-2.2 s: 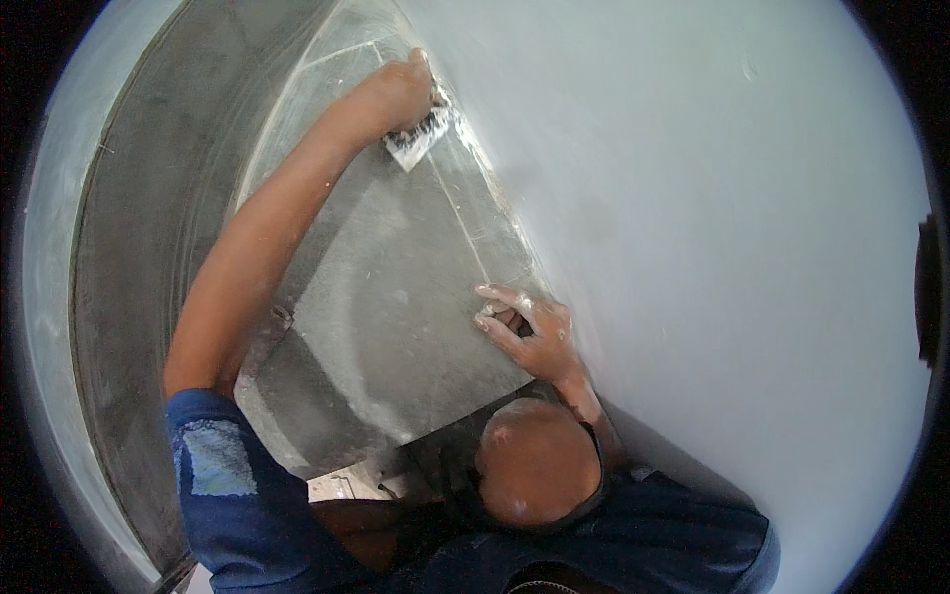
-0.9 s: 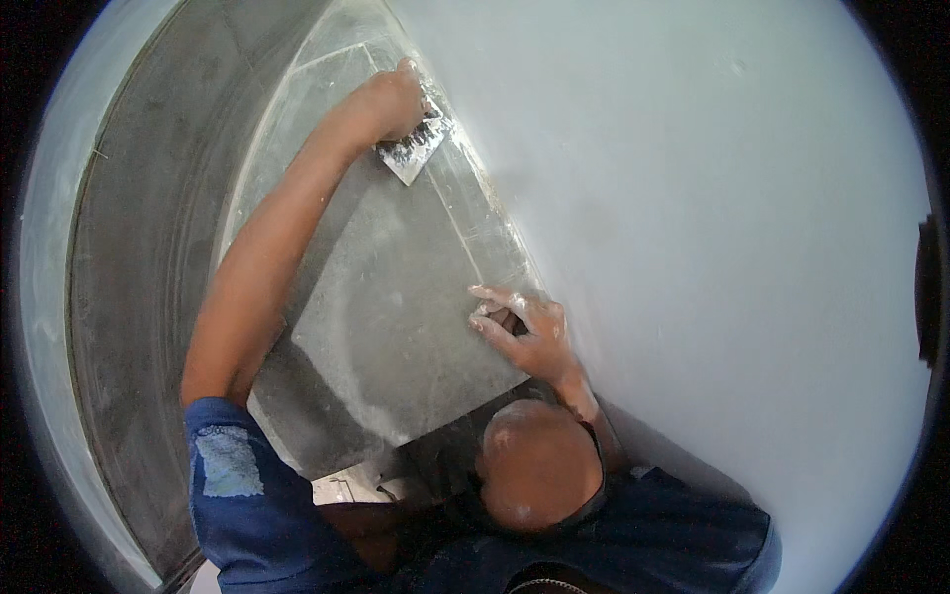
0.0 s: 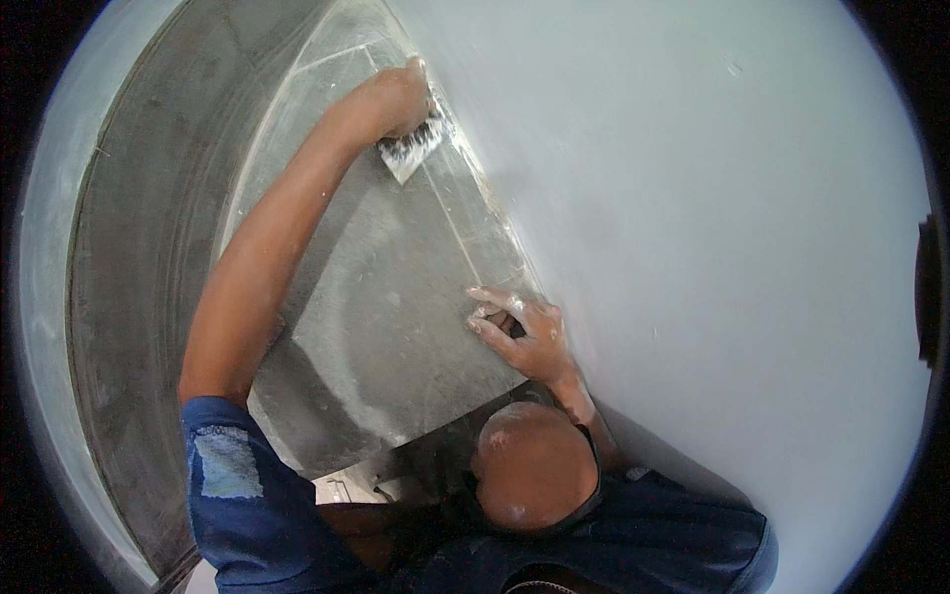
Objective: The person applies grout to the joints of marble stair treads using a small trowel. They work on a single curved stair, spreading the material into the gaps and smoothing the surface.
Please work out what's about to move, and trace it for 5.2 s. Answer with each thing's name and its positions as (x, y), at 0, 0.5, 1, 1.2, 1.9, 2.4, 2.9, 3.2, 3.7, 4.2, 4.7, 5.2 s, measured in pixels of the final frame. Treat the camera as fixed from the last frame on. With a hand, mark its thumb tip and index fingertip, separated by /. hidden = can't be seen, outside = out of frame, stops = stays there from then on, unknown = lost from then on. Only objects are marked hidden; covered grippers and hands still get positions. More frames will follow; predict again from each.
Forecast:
putty-smeared flat metal scraper blade: (414, 146) (429, 193) (427, 204) (433, 185) (426, 171) (419, 189) (420, 183) (413, 181) (438, 186) (439, 187) (449, 201) (418, 187)
left hand: (418, 94)/(402, 63) (442, 142)/(421, 121) (455, 167)/(431, 137) (434, 173)/(413, 147) (413, 145)/(386, 133) (404, 162)/(382, 175) (413, 148)/(387, 167) (406, 151)/(385, 169) (418, 154)/(399, 178) (421, 148)/(406, 172) (427, 164)/(401, 182) (410, 154)/(385, 169)
right hand: (474, 327)/(473, 290) (472, 326)/(471, 290) (477, 324)/(476, 286) (475, 317)/(477, 283) (495, 289)/(497, 259) (462, 337)/(461, 297) stops

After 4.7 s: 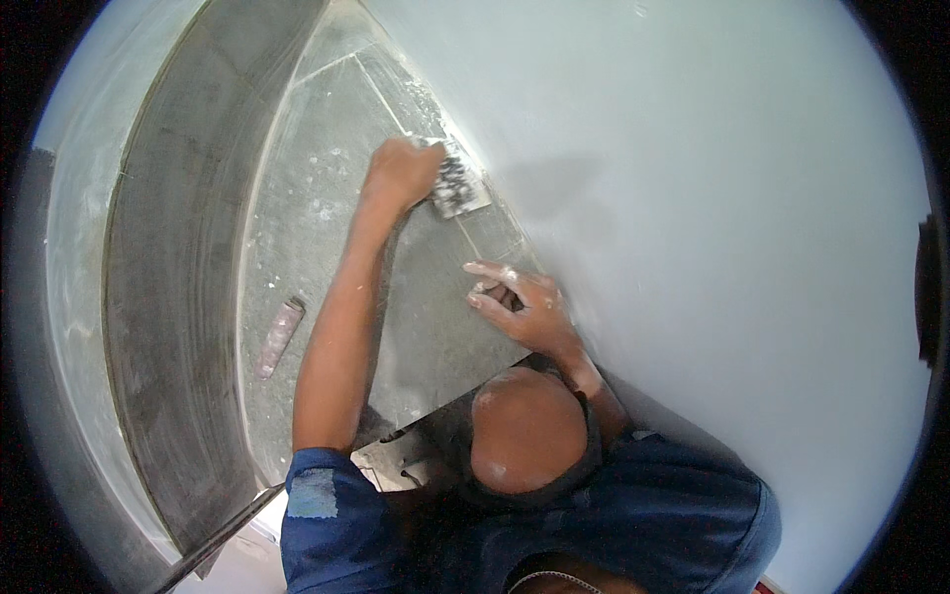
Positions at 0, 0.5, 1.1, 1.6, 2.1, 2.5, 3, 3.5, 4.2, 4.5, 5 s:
putty-smeared flat metal scraper blade: (456, 181) (427, 172) (452, 162) (455, 161) (358, 126) (363, 234) (366, 115) (386, 46) (440, 81) (450, 122) (451, 78)
left hand: (431, 149)/(410, 169) (415, 142)/(395, 160) (426, 127)/(409, 137) (428, 130)/(408, 141) (339, 113)/(340, 134) (352, 233)/(336, 207) (323, 228)/(346, 219) (359, 291)/(351, 256) (366, 293)/(359, 262) (363, 295)/(360, 268) (358, 302)/(356, 275)
right hand: (474, 304)/(469, 266) (475, 302)/(471, 264) (475, 304)/(468, 266) (474, 302)/(469, 265) (470, 292)/(469, 249) (427, 301)/(395, 238) (406, 106)/(384, 98) (419, 59)/(406, 49) (477, 109)/(474, 94) (475, 137)/(476, 125) (486, 105)/(483, 77)

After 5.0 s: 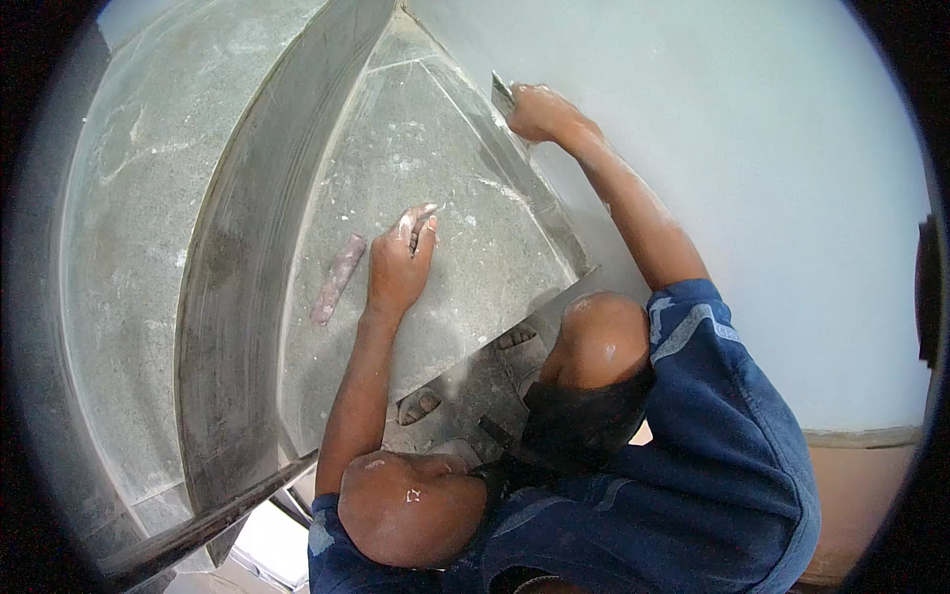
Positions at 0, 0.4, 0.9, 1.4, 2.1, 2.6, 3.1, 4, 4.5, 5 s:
putty-smeared flat metal scraper blade: (503, 97) (478, 124) (492, 156) (476, 151) (486, 151) (499, 171) (500, 159) (500, 152) (498, 156) (477, 82)
left hand: (432, 224)/(426, 211) (431, 228)/(425, 215) (416, 235)/(413, 225) (406, 236)/(403, 230) (404, 241)/(400, 236) (398, 244)/(393, 238) (400, 243)/(395, 239) (397, 244)/(392, 238) (395, 244)/(392, 240) (409, 239)/(403, 232)
right hand: (526, 114)/(520, 100) (480, 144)/(480, 128) (462, 145)/(471, 137) (459, 145)/(466, 127) (451, 144)/(455, 134) (464, 154)/(471, 140) (464, 150)/(468, 141) (463, 144)/(466, 135) (461, 148)/(468, 137) (493, 97)/(490, 92)

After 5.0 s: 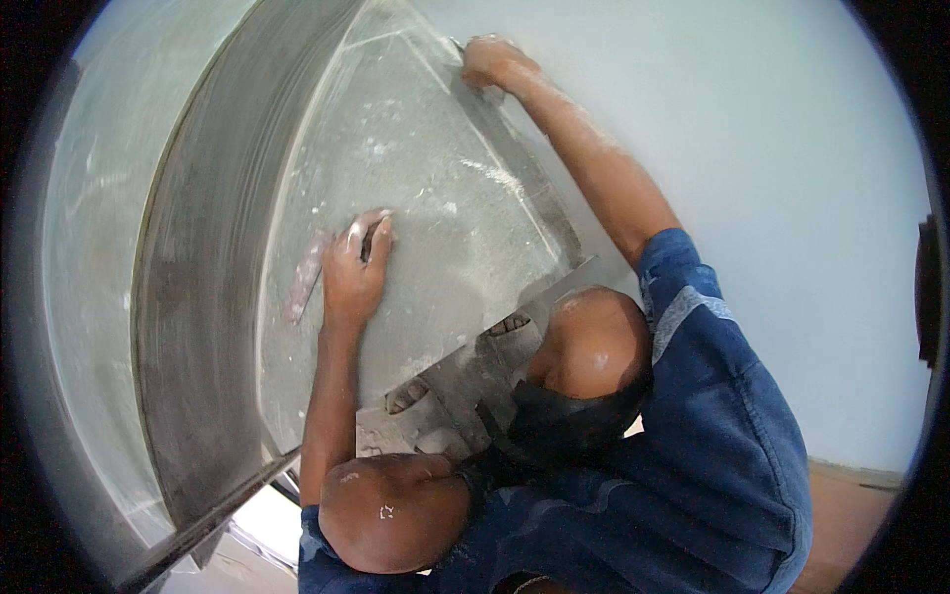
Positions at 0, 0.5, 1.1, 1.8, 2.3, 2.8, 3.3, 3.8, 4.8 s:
putty-smeared flat metal scraper blade: (460, 52) (488, 82) (477, 63) (471, 47) (460, 57) (465, 67) (500, 139) (525, 104) (478, 59)
left hand: (384, 227)/(379, 218) (391, 227)/(388, 215) (392, 230)/(390, 218) (390, 234)/(387, 224) (387, 231)/(382, 223) (385, 229)/(380, 220) (389, 236)/(386, 227) (416, 202)/(414, 194) (401, 244)/(398, 233)
right hand: (478, 67)/(476, 62) (503, 91)/(505, 87) (492, 80)/(494, 74) (479, 60)/(475, 39) (465, 62)/(468, 56) (479, 84)/(478, 79) (511, 156)/(509, 144) (532, 111)/(537, 103) (488, 75)/(491, 69)

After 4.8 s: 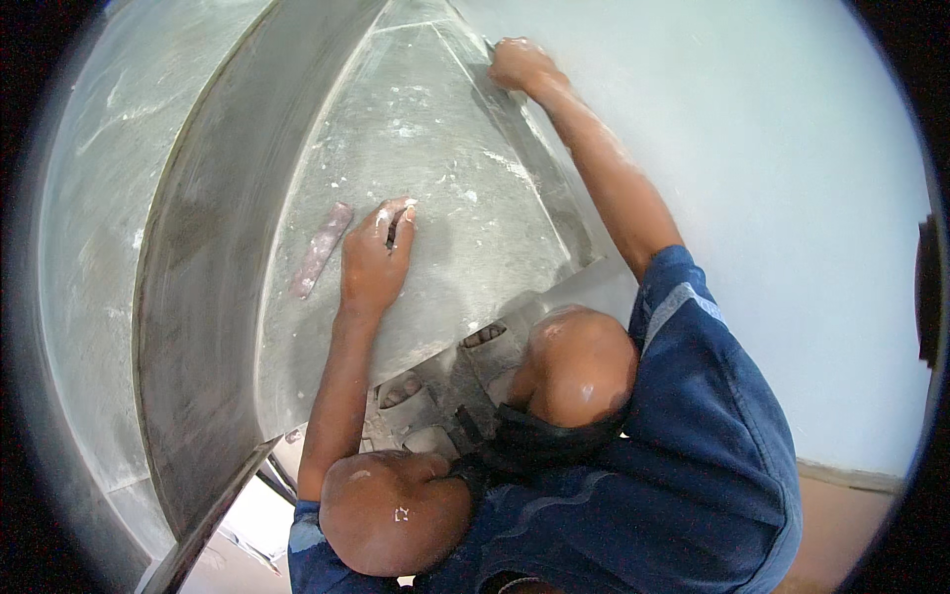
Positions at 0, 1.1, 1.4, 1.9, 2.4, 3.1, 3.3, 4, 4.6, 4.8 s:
putty-smeared flat metal scraper blade: (491, 53) (516, 119) (518, 149) (485, 128) (456, 168) (523, 167) (552, 234) (539, 256) (529, 232) (515, 190)
left hand: (408, 216)/(405, 207) (415, 216)/(410, 207) (410, 216)/(404, 208) (366, 231)/(370, 219) (333, 251)/(305, 221) (334, 262)/(309, 228) (331, 269)/(307, 236) (331, 279)/(310, 247) (330, 284)/(310, 255) (324, 283)/(306, 257)
right hand: (499, 69)/(503, 64) (524, 133)/(525, 134) (531, 173)/(530, 171) (501, 152)/(498, 139) (474, 196)/(468, 175) (548, 183)/(533, 166) (581, 241)/(560, 221) (566, 268)/(555, 253) (551, 242)/(529, 214) (533, 203)/(516, 177)

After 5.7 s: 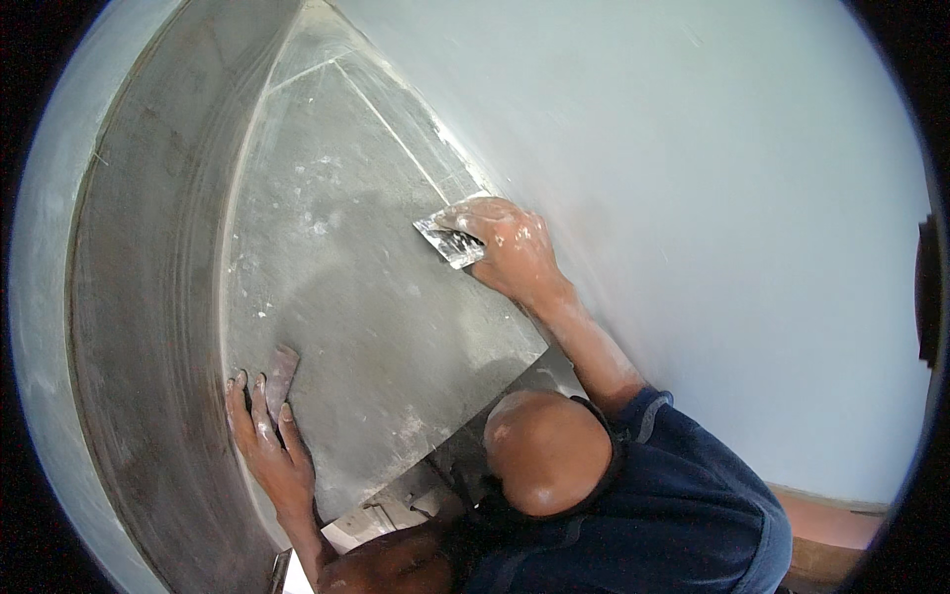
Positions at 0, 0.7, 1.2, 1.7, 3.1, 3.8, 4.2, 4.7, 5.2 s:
putty-smeared flat metal scraper blade: (451, 239) (441, 222) (435, 212) (423, 254) (484, 186) (493, 213) (508, 231) (494, 213) (491, 209)
left hand: (278, 408)/(254, 379) (277, 408)/(253, 379) (276, 408)/(251, 382) (303, 401)/(248, 364) (462, 222)/(467, 185) (468, 240)/(474, 196) (480, 251)/(480, 216) (463, 234)/(462, 202) (464, 221)/(459, 202)
right hand: (467, 236)/(445, 211) (453, 233)/(436, 202) (449, 226)/(435, 198) (445, 263)/(427, 228) (520, 331)/(506, 324) (526, 326)/(509, 316) stops

